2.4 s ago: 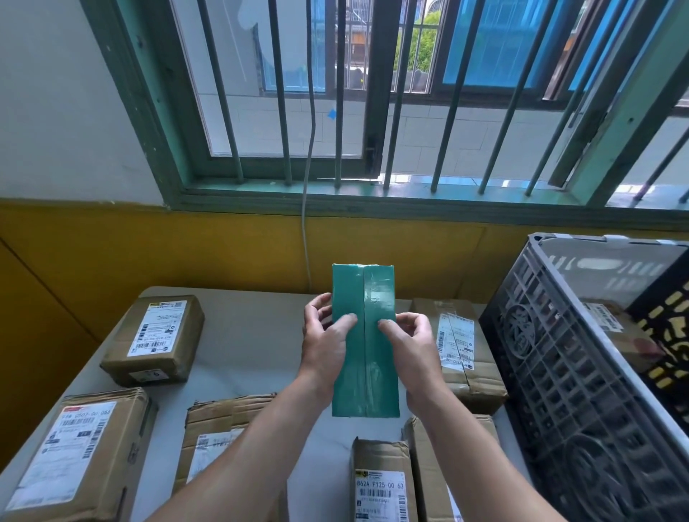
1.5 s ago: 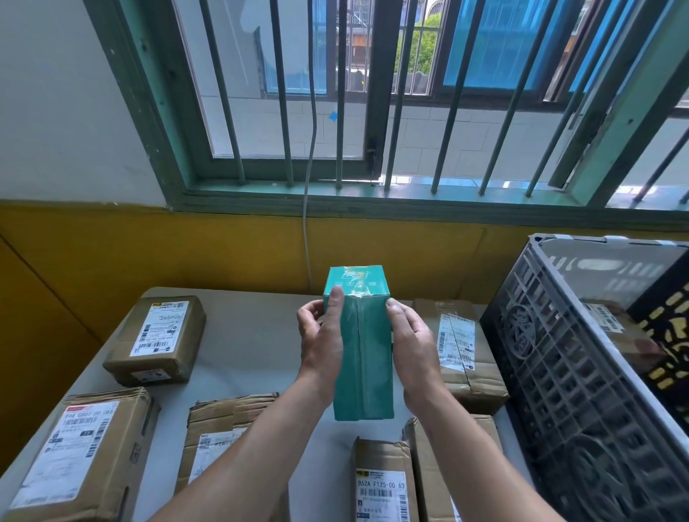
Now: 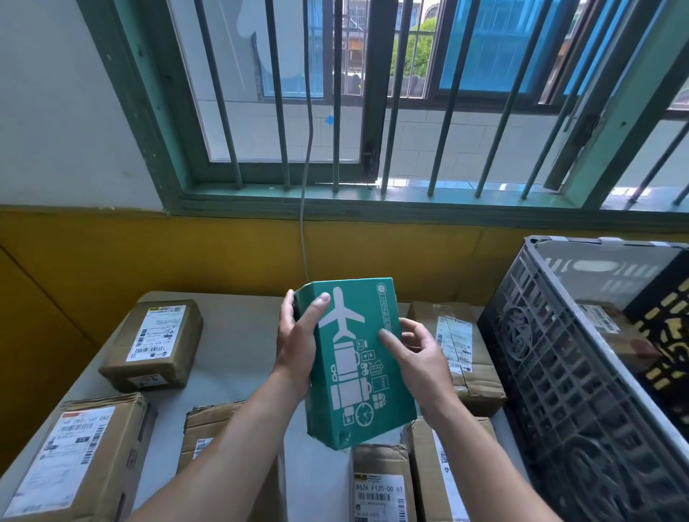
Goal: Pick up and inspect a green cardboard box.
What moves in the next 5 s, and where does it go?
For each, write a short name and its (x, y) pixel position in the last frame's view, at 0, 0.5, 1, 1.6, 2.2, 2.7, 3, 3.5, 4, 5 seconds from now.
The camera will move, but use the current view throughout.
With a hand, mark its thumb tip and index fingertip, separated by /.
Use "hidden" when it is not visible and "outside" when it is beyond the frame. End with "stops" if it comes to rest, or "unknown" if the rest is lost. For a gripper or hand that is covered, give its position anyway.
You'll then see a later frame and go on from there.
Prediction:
green cardboard box with airplane print: (357, 361) (364, 350) (371, 329) (381, 321) (374, 311) (373, 308) (376, 304) (373, 293) (369, 303) (372, 309)
left hand: (328, 299)/(306, 289) (331, 291)/(301, 285) (354, 314)/(326, 302) (360, 344)/(346, 305) (347, 312)/(338, 292) (361, 322)/(330, 288) (366, 320)/(335, 288) (360, 311)/(330, 285) (340, 312)/(323, 289) (352, 334)/(335, 299)
right hand: (380, 329)/(392, 319) (387, 338)/(386, 321) (396, 319)/(394, 312) (409, 311)/(408, 305) (417, 296)/(394, 297) (388, 317)/(407, 296) (400, 306)/(414, 293) (400, 304)/(409, 285) (398, 310)/(409, 298) (403, 326)/(409, 293)

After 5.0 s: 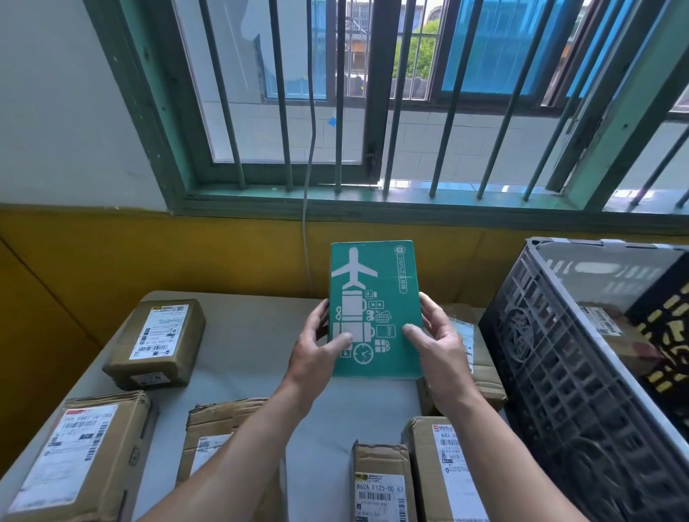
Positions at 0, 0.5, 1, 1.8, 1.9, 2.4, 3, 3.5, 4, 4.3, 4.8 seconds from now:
green cardboard box with airplane print: (374, 309) (377, 310) (371, 306) (383, 311) (383, 311) (385, 315) (395, 334) (412, 342) (437, 370) (495, 353) (678, 281)
left hand: (353, 333)/(337, 299) (366, 334)/(342, 294) (369, 329)/(339, 295) (374, 317)/(362, 304) (385, 318)/(369, 304) (347, 303)/(363, 307) (343, 333)/(363, 331) (367, 338)/(379, 332) (392, 359)/(397, 353) (447, 336)/(444, 336) (635, 256)/(619, 240)
right hand: (404, 326)/(411, 294) (411, 317)/(415, 297) (380, 328)/(409, 290) (376, 335)/(399, 294) (373, 340)/(393, 296) (419, 303)/(423, 286) (430, 299)/(428, 298) (437, 311)/(438, 306) (472, 336)/(469, 324) (527, 310)/(522, 299) outside/(688, 224)

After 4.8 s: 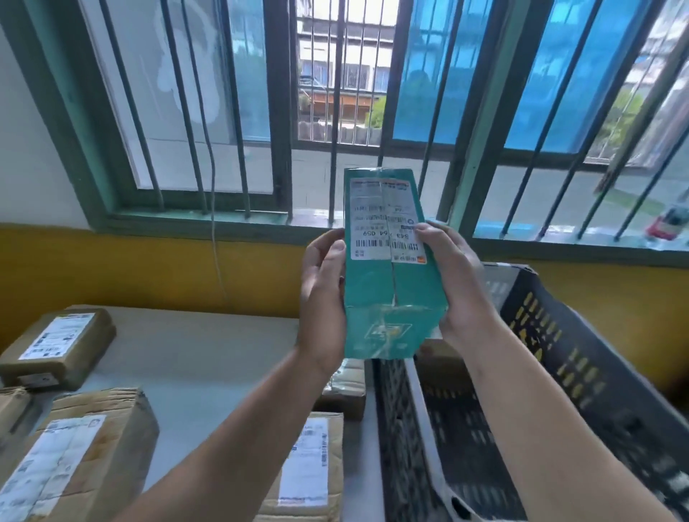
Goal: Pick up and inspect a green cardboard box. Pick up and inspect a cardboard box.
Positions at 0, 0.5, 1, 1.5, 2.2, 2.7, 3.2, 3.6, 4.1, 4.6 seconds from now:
green cardboard box with airplane print: (390, 267) (516, 287) (539, 342) (509, 367) (501, 367) (497, 380) (484, 379) (484, 379) (480, 385) (480, 385)
left hand: (344, 246)/(349, 237) (464, 256)/(465, 256) (499, 305)/(489, 313) (480, 343)/(484, 341) (501, 396)/(483, 327) (488, 398)/(481, 336) (474, 391)/(469, 341) (477, 396)/(472, 341) (483, 330)/(479, 325) (419, 294)/(427, 287)
right hand: (413, 231)/(407, 228) (521, 247)/(511, 248) (535, 300)/(523, 308) (528, 344)/(540, 335) (528, 354)/(526, 366) (526, 366)/(542, 388) (507, 388)/(496, 340) (510, 394)/(496, 347) (489, 343)/(485, 322) (422, 304)/(419, 290)

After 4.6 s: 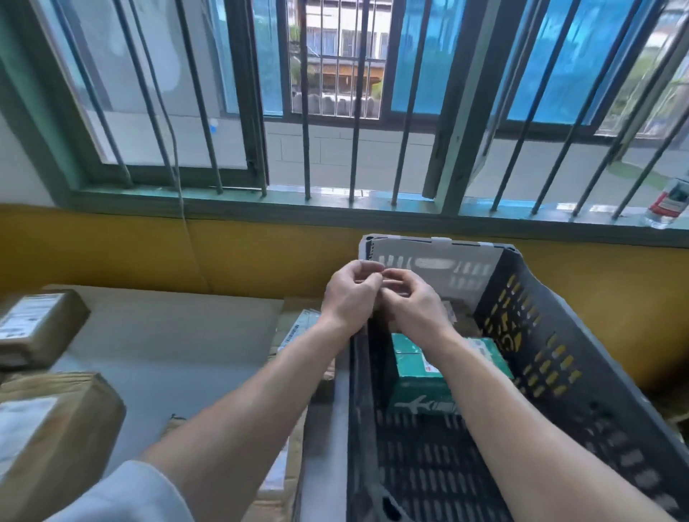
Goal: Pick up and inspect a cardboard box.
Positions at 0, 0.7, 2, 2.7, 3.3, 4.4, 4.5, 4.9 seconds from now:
brown cardboard box with white shipping label: (276, 468) (276, 468) (256, 394) (243, 374) (245, 369) (239, 402) (244, 404) (241, 417)
left hand: (377, 277)/(386, 270) (228, 388)/(234, 380) (209, 406)/(206, 351) (169, 416)/(186, 356) (176, 418)/(189, 362) (176, 386)/(196, 362) (177, 390)/(196, 363) (175, 389)/(196, 371)
right hand: (380, 288)/(378, 273) (259, 393)/(279, 375) (285, 389)/(287, 380) (224, 420)/(264, 363) (219, 409)/(263, 356) (220, 405)/(266, 358) (228, 399)/(269, 358) (233, 399)/(271, 360)

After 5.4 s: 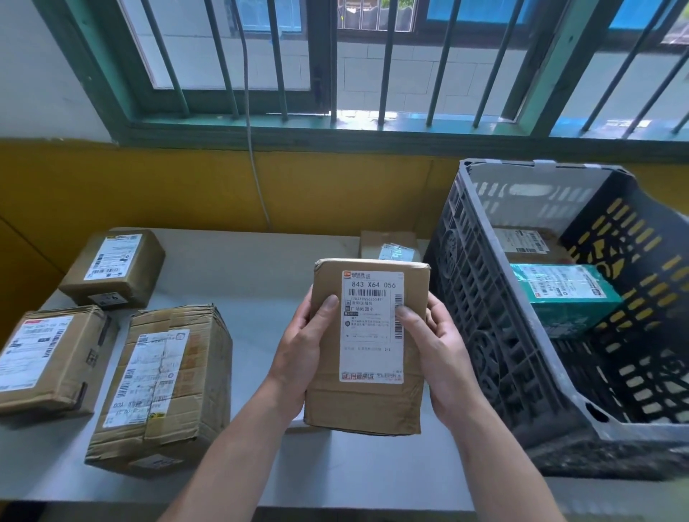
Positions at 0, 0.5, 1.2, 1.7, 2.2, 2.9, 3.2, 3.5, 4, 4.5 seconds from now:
brown cardboard box with white shipping label: (367, 344) (369, 346) (369, 324) (373, 323) (374, 327) (367, 319) (368, 314) (367, 313) (368, 321) (373, 335)
left hand: (336, 298)/(343, 285) (331, 286)/(328, 281) (334, 288)/(327, 263) (334, 307)/(333, 265) (328, 272)/(356, 277) (332, 295)/(342, 268) (330, 304)/(335, 267) (333, 306)/(344, 273) (330, 309)/(334, 279) (334, 297)/(340, 291)
right hand: (395, 310)/(406, 283) (394, 304)/(399, 286) (421, 283)/(415, 282) (408, 296)/(417, 273) (411, 295)/(416, 285) (411, 303)/(414, 272) (413, 303)/(397, 279) (405, 310)/(402, 281) (407, 306)/(406, 284) (406, 313)/(409, 284)

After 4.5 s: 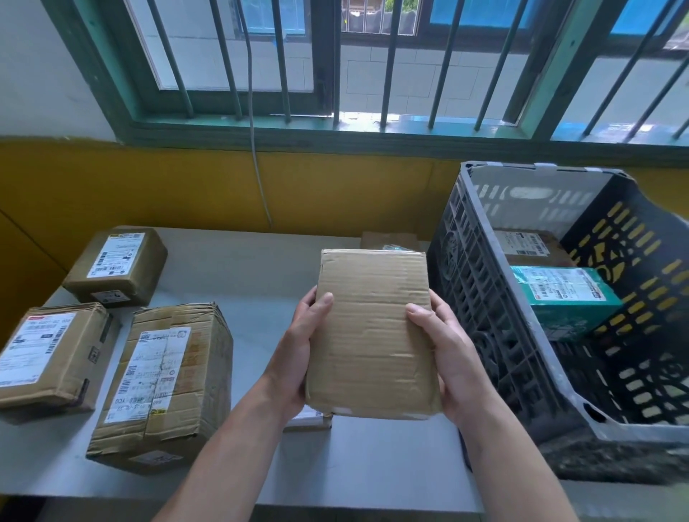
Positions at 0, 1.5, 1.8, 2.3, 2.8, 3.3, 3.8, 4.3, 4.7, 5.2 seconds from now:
brown cardboard box with white shipping label: (372, 334) (376, 338) (362, 325) (371, 328) (371, 325) (369, 323) (370, 321) (374, 320) (379, 328) (371, 316)
left hand: (335, 296)/(341, 290) (374, 320)/(373, 302) (343, 301)/(362, 304) (334, 289)/(345, 286) (330, 306)/(350, 293) (321, 314)/(340, 314) (319, 316)/(339, 316) (339, 328)/(332, 297) (332, 320)/(343, 299) (322, 323)/(324, 312)
right hand: (405, 312)/(409, 284) (386, 302)/(383, 285) (397, 307)/(402, 289) (400, 316)/(413, 299) (425, 309)/(408, 291) (419, 313)/(414, 298) (420, 312)/(417, 296) (421, 301)/(422, 286) (414, 297)/(441, 277) (429, 282)/(457, 275)

